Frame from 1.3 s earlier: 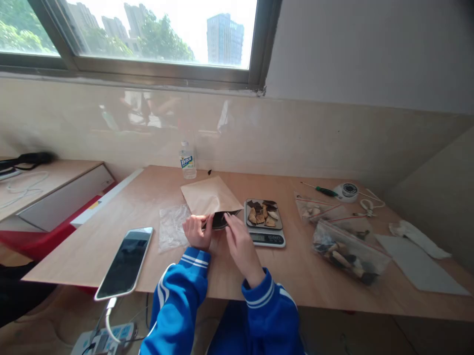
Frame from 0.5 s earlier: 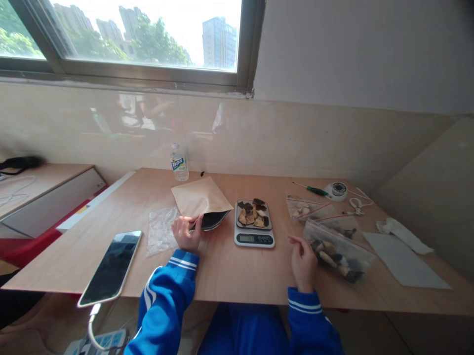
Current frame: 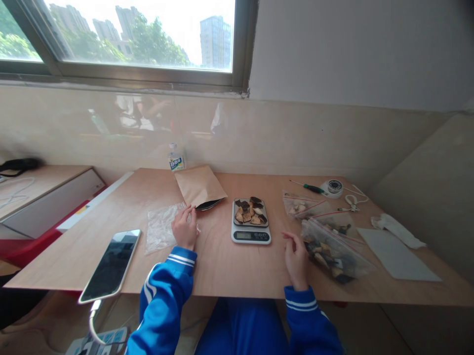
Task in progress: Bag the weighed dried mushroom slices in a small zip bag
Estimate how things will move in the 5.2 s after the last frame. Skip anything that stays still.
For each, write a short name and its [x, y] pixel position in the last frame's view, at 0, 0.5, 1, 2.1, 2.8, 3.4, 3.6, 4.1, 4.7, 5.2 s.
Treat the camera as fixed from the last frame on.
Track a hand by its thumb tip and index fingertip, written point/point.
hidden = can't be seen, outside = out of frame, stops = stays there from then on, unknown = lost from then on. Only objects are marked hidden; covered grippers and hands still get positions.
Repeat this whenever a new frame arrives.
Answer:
small clear zip bag: [162, 228] [162, 228] [165, 226] [206, 219] [211, 217] [215, 221] [215, 221] [213, 221] stops
pile of dried mushroom slices: [250, 211] [250, 211] [250, 211] [250, 211] [246, 211] [247, 210] [247, 211] [235, 213] [239, 212] [244, 212]
left hand: [194, 211]/[195, 208] [192, 218]/[186, 216] [192, 218]/[189, 217] [192, 223]/[193, 219] [210, 226]/[205, 215] [213, 221]/[212, 213] [214, 222]/[214, 213] [213, 222]/[214, 216] [211, 224]/[212, 221] [213, 225]/[213, 222]
right hand: [290, 240]/[283, 233] [288, 240]/[280, 236] [287, 241]/[279, 237] [231, 222]/[232, 226] [246, 217]/[255, 206] [258, 214]/[260, 211] [258, 212]/[259, 208] [224, 219]/[222, 217] [230, 217]/[226, 207] [250, 218]/[247, 217]

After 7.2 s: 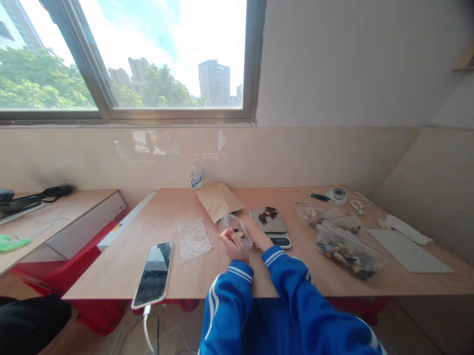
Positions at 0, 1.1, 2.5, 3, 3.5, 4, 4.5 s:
small clear zip bag: [236, 230] [233, 228] [237, 229] [253, 226] [256, 233] [262, 244] [267, 243]
pile of dried mushroom slices: hidden [236, 234] [239, 234] [254, 232] [256, 236] [262, 249] [267, 247]
left hand: [231, 232]/[232, 232] [232, 232]/[233, 231] [233, 231]/[233, 230] [237, 228]/[237, 221] [237, 229]/[236, 226] [241, 227]/[241, 229] [248, 226]/[247, 227]

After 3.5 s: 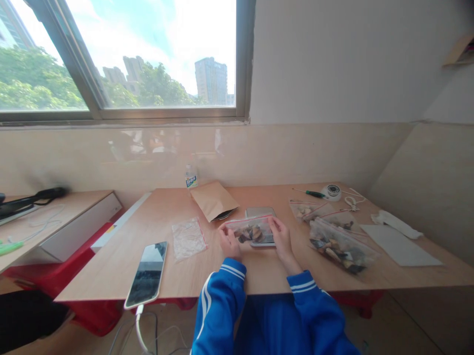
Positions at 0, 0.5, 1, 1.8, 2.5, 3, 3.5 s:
small clear zip bag: [250, 232] [255, 242] [260, 241] stops
pile of dried mushroom slices: [250, 235] [255, 247] [260, 245] stops
left hand: [230, 228]/[230, 225] [234, 225]/[235, 228] [241, 225]/[241, 226] stops
right hand: [270, 219]/[265, 220] [276, 230]/[271, 231] [283, 229]/[280, 230] [283, 229]/[280, 229] [283, 229]/[282, 231] [280, 229]/[279, 228] [279, 230]/[277, 233]

